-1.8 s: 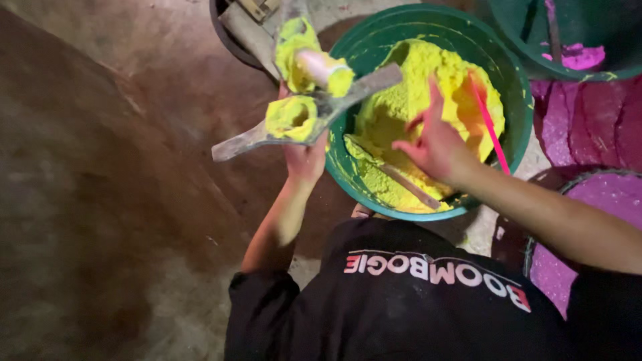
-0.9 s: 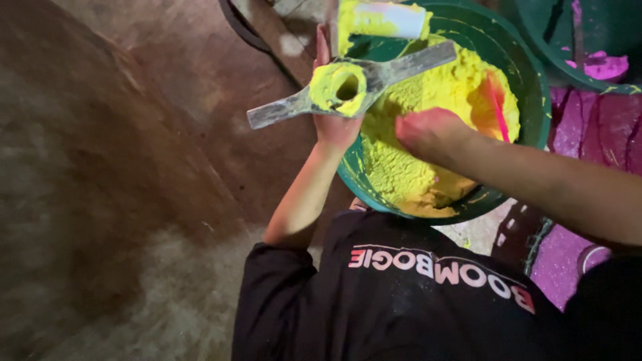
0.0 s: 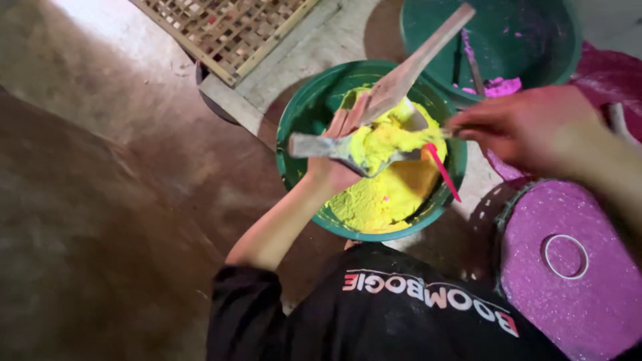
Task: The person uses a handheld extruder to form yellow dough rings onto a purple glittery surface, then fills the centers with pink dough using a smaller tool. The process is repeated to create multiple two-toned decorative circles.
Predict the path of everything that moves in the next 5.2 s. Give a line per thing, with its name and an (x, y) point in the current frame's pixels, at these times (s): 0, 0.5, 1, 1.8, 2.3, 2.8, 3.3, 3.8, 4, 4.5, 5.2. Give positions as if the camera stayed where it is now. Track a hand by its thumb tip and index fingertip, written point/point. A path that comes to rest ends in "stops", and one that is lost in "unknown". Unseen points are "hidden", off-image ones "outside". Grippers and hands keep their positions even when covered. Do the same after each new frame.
wooden dough extruder with brass barrel: (373, 135) (343, 133) (331, 125) (365, 132) (327, 94) (321, 91) (324, 97) (288, 86) (316, 104) (264, 90) (521, 219)
wooden-handled dough knife: (421, 135) (408, 151) (413, 138) (385, 153) (365, 94) (369, 107) (367, 122) (357, 190) (411, 190) (369, 175) (345, 137)
left hand: (381, 152)/(382, 114) (349, 151)/(341, 115) (353, 135)/(341, 99) (382, 159)/(380, 120) (347, 103)/(314, 66) (336, 94)/(284, 51) (339, 103)/(292, 55) (316, 92)/(266, 49) (314, 89)/(280, 48) (295, 109)/(284, 87) (463, 235)/(474, 209)
right hand: (470, 142)/(459, 129) (487, 179)/(463, 156) (509, 159)/(487, 137) (420, 170)/(417, 160) (402, 146)/(390, 107) (389, 145)/(385, 119) (385, 151)/(378, 126) (391, 203)/(374, 187) (448, 199)/(427, 188) (401, 189)/(385, 179) (600, 255)/outside

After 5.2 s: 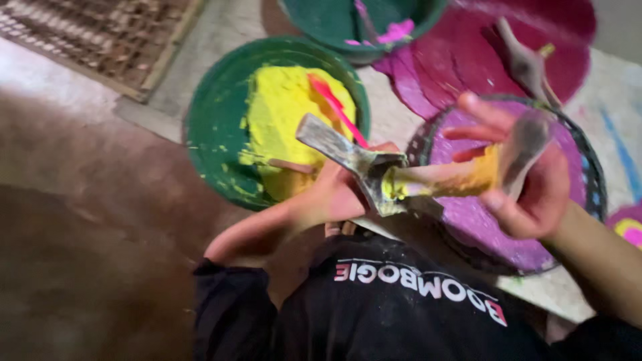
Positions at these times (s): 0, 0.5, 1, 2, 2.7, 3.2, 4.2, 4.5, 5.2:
wooden dough extruder with brass barrel: (426, 178) (514, 161) (624, 173) (498, 184) (476, 162) (479, 148) (599, 207) (618, 216) (591, 207)
white plastic ring mold: hidden hidden (476, 146) (460, 165) (460, 165) (460, 165) (470, 169) (475, 128) (464, 156)
round black tray with purple mat: (507, 186) (507, 186) (507, 186) (507, 186) (507, 186) (507, 186) (507, 186) (529, 149) (502, 173)
left hand: (394, 207)/(397, 179) (484, 170)/(510, 154) (463, 136)/(461, 123) (447, 104)/(489, 92) (419, 97)/(432, 100) (433, 81)/(440, 89) (449, 201)/(469, 146) (457, 129)/(453, 90) (443, 181)/(447, 179)
right hand: (488, 193)/(498, 119) (548, 210)/(594, 137) (593, 230)/(580, 198) (542, 212)/(495, 233) (503, 182)/(492, 218) (502, 169)/(491, 185) outside/(566, 230) outside/(575, 242) (629, 252)/(573, 247)

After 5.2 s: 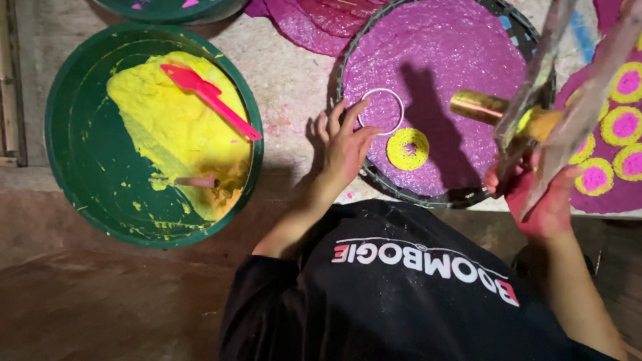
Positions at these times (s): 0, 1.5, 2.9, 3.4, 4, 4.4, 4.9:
wooden dough extruder with brass barrel: (537, 122) (374, 85) (583, 117) (389, 322) outside (51, 330) (59, 300)
wooden-handled dough knife: (186, 182) (186, 182) (186, 182) (186, 182) (186, 182) (186, 182) (187, 197)
white plastic ring mold: (381, 111) (372, 115) (390, 61) (389, 95) stops
left hand: (374, 139)/(378, 136) (284, 22)/(301, 39) (403, 98)/(408, 9) (376, 342)/(404, 302) outside/(210, 347) outside/(117, 310) (76, 282)/(18, 303)
right hand: (583, 172)/(527, 173) (405, 97)/(408, 103) (583, 183)/(529, 162) (432, 336)/(435, 273) outside (31, 249)/outside (203, 212)/(205, 208)

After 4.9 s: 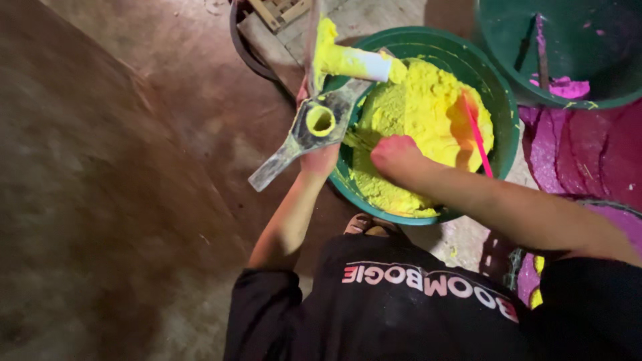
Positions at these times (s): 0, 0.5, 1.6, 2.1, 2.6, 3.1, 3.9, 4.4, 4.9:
wooden dough extruder with brass barrel: (323, 110) (323, 117) (421, 142) (419, 147) (390, 120) (396, 106) (382, 98) (517, 187) (572, 284)
wooden-handled dough knife: (363, 143) hidden (464, 144) (451, 157) (458, 124) (433, 136) (473, 108) (414, 121) (367, 131)
left hand: (344, 114)/(312, 84) (348, 118)/(320, 88) (425, 168)/(420, 113) (424, 172)/(425, 117) (404, 128)/(400, 93) (404, 118)/(388, 66) (383, 138)/(388, 119) (449, 204)/(473, 181) (555, 294)/(570, 271)
right hand: (385, 164)/(387, 163) (408, 112)/(410, 110) (500, 165)/(481, 150) (524, 198)/(509, 178) (506, 173)/(503, 141) (456, 165)/(455, 150) (506, 137)/(494, 111) outside (608, 330)/(619, 317)

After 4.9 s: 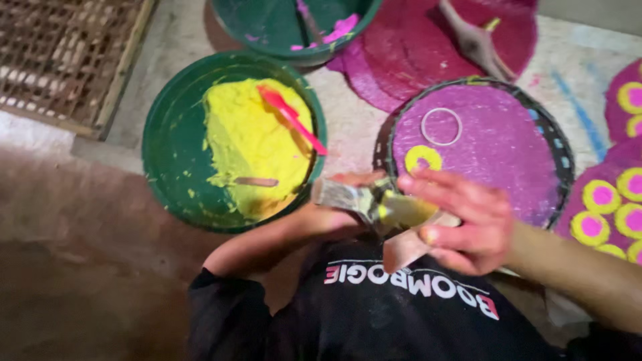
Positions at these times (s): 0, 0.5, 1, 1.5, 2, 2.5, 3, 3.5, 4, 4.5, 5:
wooden dough extruder with brass barrel: (396, 213) (470, 162) (571, 180) (560, 173) (487, 169) (469, 144) (454, 140) (440, 127) (521, 158) (580, 200) (565, 207)
white plastic ring mold: (441, 126) (441, 126) (441, 126) (433, 144) (430, 152) (430, 152) (430, 152) (430, 152) (434, 151) (454, 133) (447, 144)
left hand: (396, 227)/(401, 197) (445, 176)/(458, 148) (397, 146)/(390, 134) (416, 167)/(421, 157) (435, 120)/(447, 110) (408, 81)/(420, 82) (394, 87)/(406, 90) (391, 67)/(397, 74) (430, 155)/(442, 117) (438, 156)/(454, 106) (397, 149)/(399, 122)
right hand: (432, 234)/(428, 220) (496, 223)/(461, 197) (535, 233)/(523, 200) (527, 225)/(513, 198) (530, 210)/(474, 209) (503, 159)/(487, 198) (478, 154)/(480, 186) (464, 145)/(458, 162) (563, 181)/(527, 203) (612, 241)/(554, 230) (596, 251)/(539, 233)

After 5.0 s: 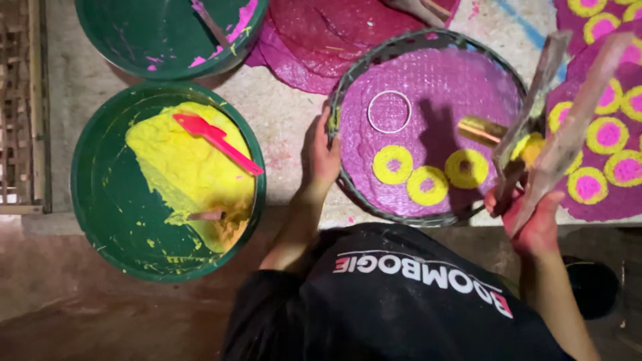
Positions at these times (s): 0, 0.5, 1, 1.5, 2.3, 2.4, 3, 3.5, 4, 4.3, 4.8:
wooden dough extruder with brass barrel: (532, 148) (516, 139) (416, 126) (381, 107) (392, 107) (417, 99) (547, 136) (563, 154) (536, 139) (367, 262) outside
white plastic ring mold: (389, 111) (382, 120) (376, 122) (376, 122) (376, 122) (376, 122) (388, 114) (393, 83) (380, 96) stops
left hand: (338, 134)/(328, 105) (376, 144)/(377, 140) (321, 56)/(358, 53) (287, 63)/(309, 76) (313, 62)/(329, 72) (340, 62)/(356, 57) (382, 137)/(389, 76) (378, 78)/(379, 75) (382, 98)/(375, 56) (372, 290)/(393, 259) outside
right hand: (571, 195)/(511, 181) (549, 187)/(489, 172) (456, 133)/(444, 166) (406, 112)/(418, 129) (425, 110)/(442, 129) (455, 106)/(469, 117) (580, 172)/(515, 175) (585, 196)/(527, 175) (533, 184)/(502, 187) (422, 280)/(423, 228) outside

